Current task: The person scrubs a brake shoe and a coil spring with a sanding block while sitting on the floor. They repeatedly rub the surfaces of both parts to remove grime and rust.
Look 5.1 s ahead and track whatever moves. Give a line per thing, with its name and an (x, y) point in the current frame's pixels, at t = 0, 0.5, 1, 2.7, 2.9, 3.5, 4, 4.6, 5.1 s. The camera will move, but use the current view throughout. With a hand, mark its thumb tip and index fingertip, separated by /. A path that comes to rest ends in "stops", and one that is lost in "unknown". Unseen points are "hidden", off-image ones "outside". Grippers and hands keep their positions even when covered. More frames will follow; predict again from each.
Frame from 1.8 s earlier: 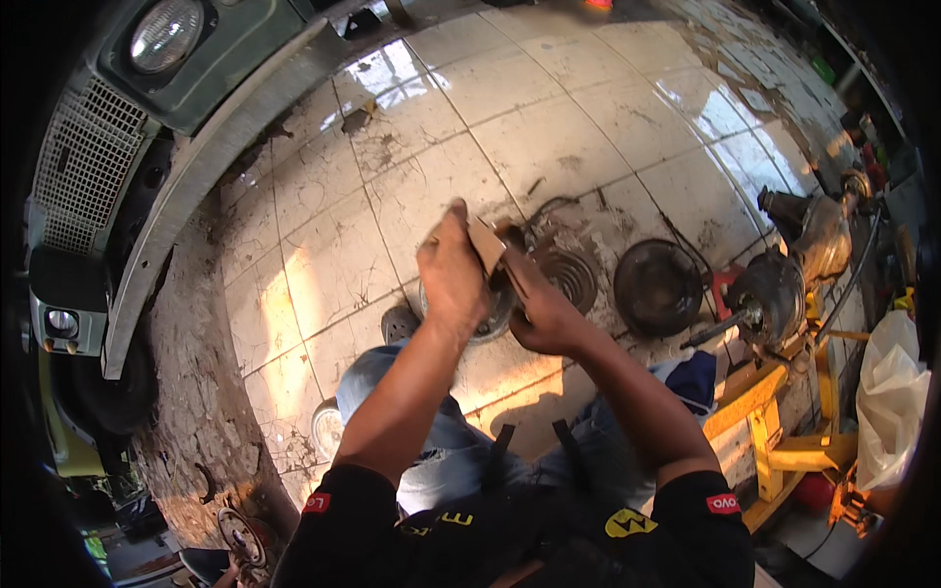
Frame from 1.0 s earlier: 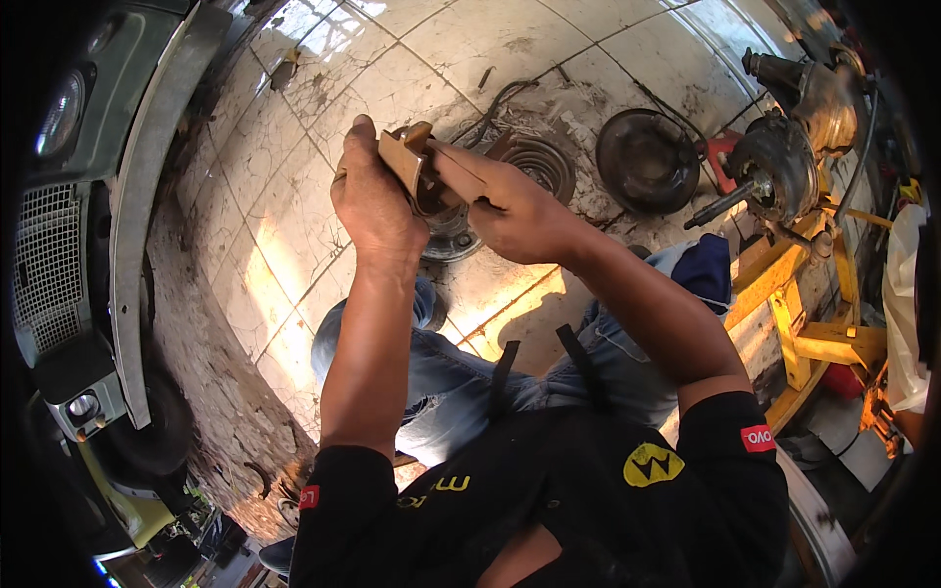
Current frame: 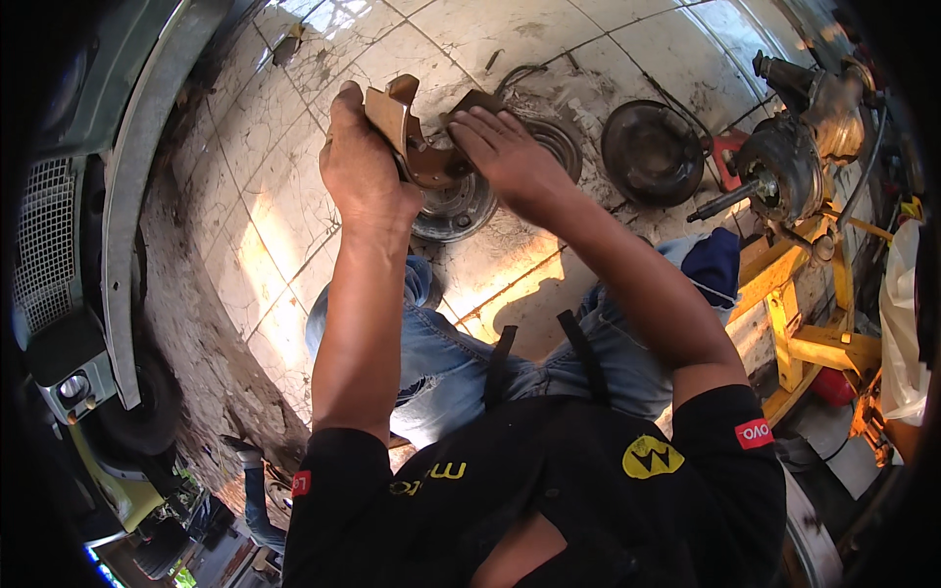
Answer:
rusty curved brake shoe: (425, 162) (425, 163) (419, 166) (423, 158) (399, 159) (429, 150) (419, 154) (424, 157) (400, 149)
brown sandpaper piece: (476, 113) (479, 108) (479, 102) (516, 109) (518, 106) (498, 85) (467, 118) (480, 116) (435, 119)
left hand: (344, 92)/(389, 87) (343, 90)/(381, 90) (330, 99)/(373, 92) (334, 91)/(364, 89) (310, 104)/(338, 100) (347, 106)/(369, 108) (353, 107)/(377, 112) (358, 103)/(380, 108) (335, 110)/(359, 111)
right hand: (490, 156)/(455, 121) (502, 163)/(460, 116) (493, 155)/(457, 111) (534, 128)/(506, 93) (536, 125)/(507, 90) (519, 142)/(480, 91) (473, 193)/(447, 131) (488, 190)/(453, 128) (456, 203)/(419, 120)

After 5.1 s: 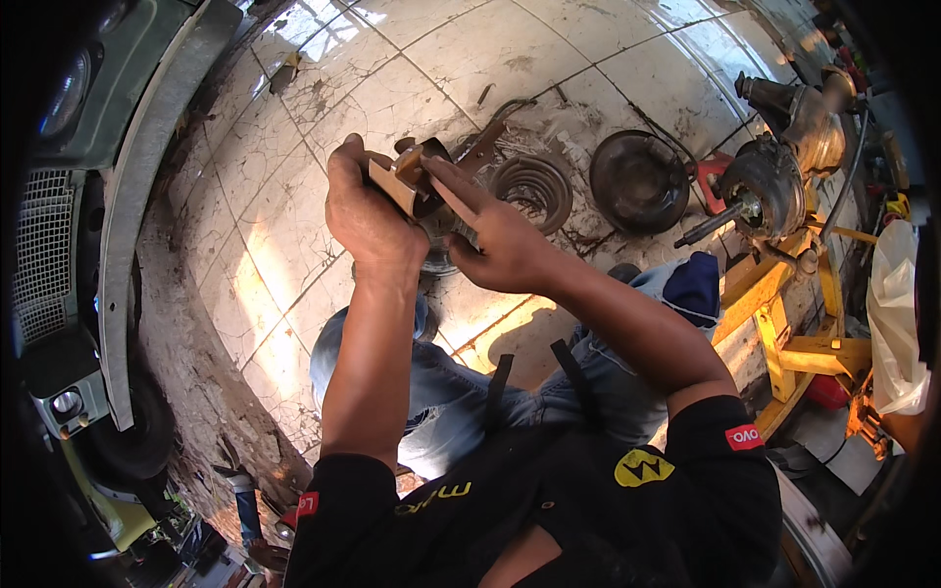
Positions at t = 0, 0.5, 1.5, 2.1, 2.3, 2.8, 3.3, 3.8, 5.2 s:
rusty curved brake shoe: (404, 188) (420, 198) (419, 205) (408, 192) (413, 189) (422, 202) (407, 197) (420, 195) (420, 207)
brown sandpaper piece: (437, 159) (485, 130) (476, 128) (441, 181) (458, 157) (487, 138) (463, 163) (494, 119) (464, 145)
right hand: (456, 240)/(422, 160) (492, 194)/(459, 136) (487, 196)/(459, 138) (452, 241)/(422, 176) (469, 223)/(444, 166) (487, 205)/(457, 151) (460, 240)/(434, 172) (505, 173)/(476, 139) (491, 183)/(463, 146)

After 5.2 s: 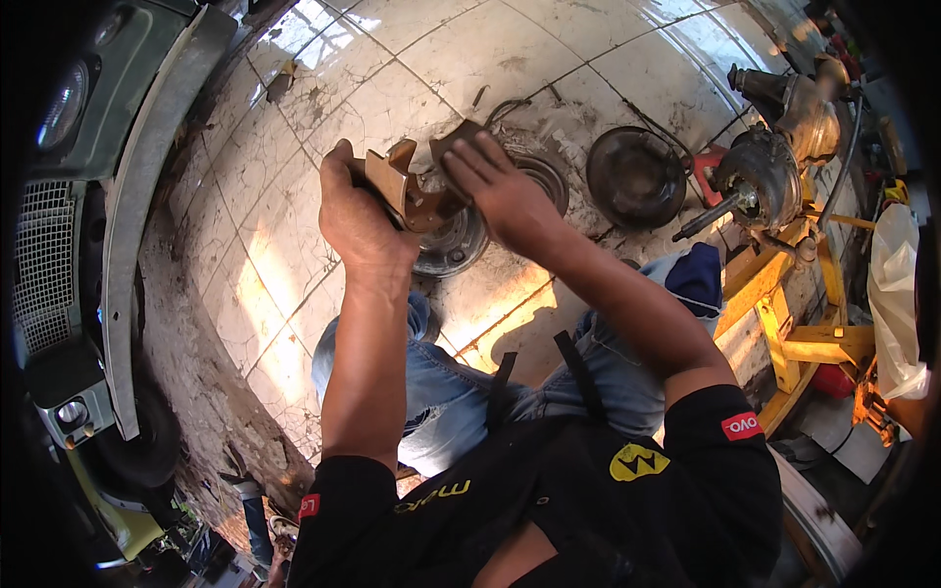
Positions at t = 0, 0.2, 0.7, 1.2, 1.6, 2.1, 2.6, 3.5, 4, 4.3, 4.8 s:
rusty curved brake shoe: (416, 207) (417, 204) (420, 195) (426, 188) (425, 180) (428, 179) (423, 176) (418, 178) (409, 179) (418, 198) (420, 198)
brown sandpaper piece: (459, 146) (464, 140) (458, 157) (456, 155) (452, 201) (453, 203) (445, 201) (444, 192) (437, 185) (466, 150) (479, 138)
left hand: (325, 156)/(355, 141) (327, 152)/(358, 140) (349, 145)/(373, 163) (361, 144)/(387, 157) (368, 138)/(402, 148) (373, 135)/(408, 143) (369, 134)/(402, 142) (368, 131)/(392, 141) (357, 133)/(390, 140) (347, 135)/(378, 139) (347, 137)/(376, 143)
right hand: (487, 182)/(457, 146) (493, 183)/(464, 144) (487, 206)/(458, 163) (477, 215)/(450, 164) (469, 239)/(436, 176) (465, 242)/(444, 164) (463, 242)/(436, 164) (453, 247)/(433, 167) (455, 245)/(429, 167) (492, 212)/(451, 160) (482, 205)/(461, 153)

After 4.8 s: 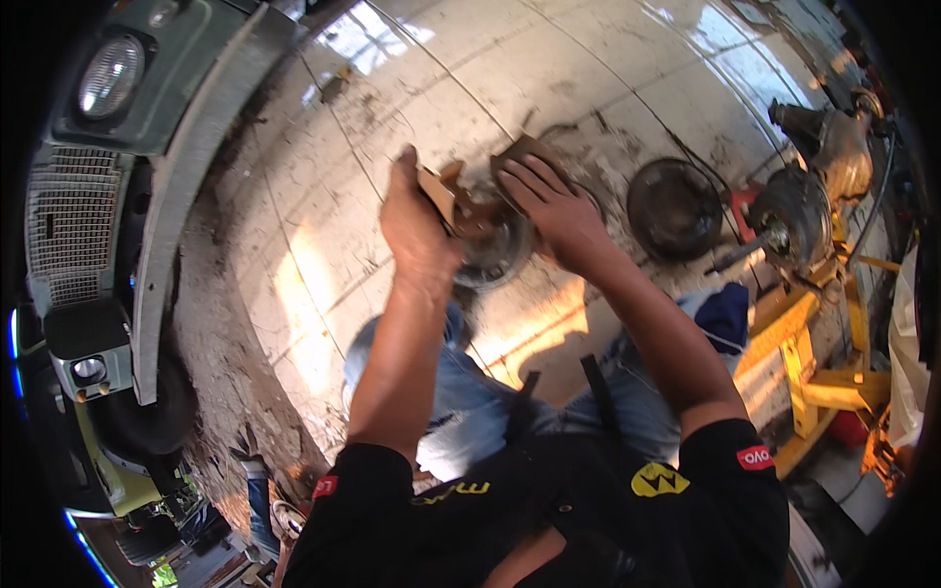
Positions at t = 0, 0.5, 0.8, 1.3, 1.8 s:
rusty curved brake shoe: (466, 215) (476, 218) (479, 215) (498, 165) (564, 129)
brown sandpaper piece: (525, 162) (546, 159) (557, 141) (574, 172) (638, 150)
left hand: (402, 151)/(429, 159) (408, 154)/(428, 162) (405, 154)/(426, 167) (514, 220)/(484, 259) (541, 191)/(521, 192)
right hand: (523, 226)/(507, 175) (538, 219)/(511, 176) (568, 193)/(535, 151) (590, 143)/(568, 137) (649, 130)/(634, 109)

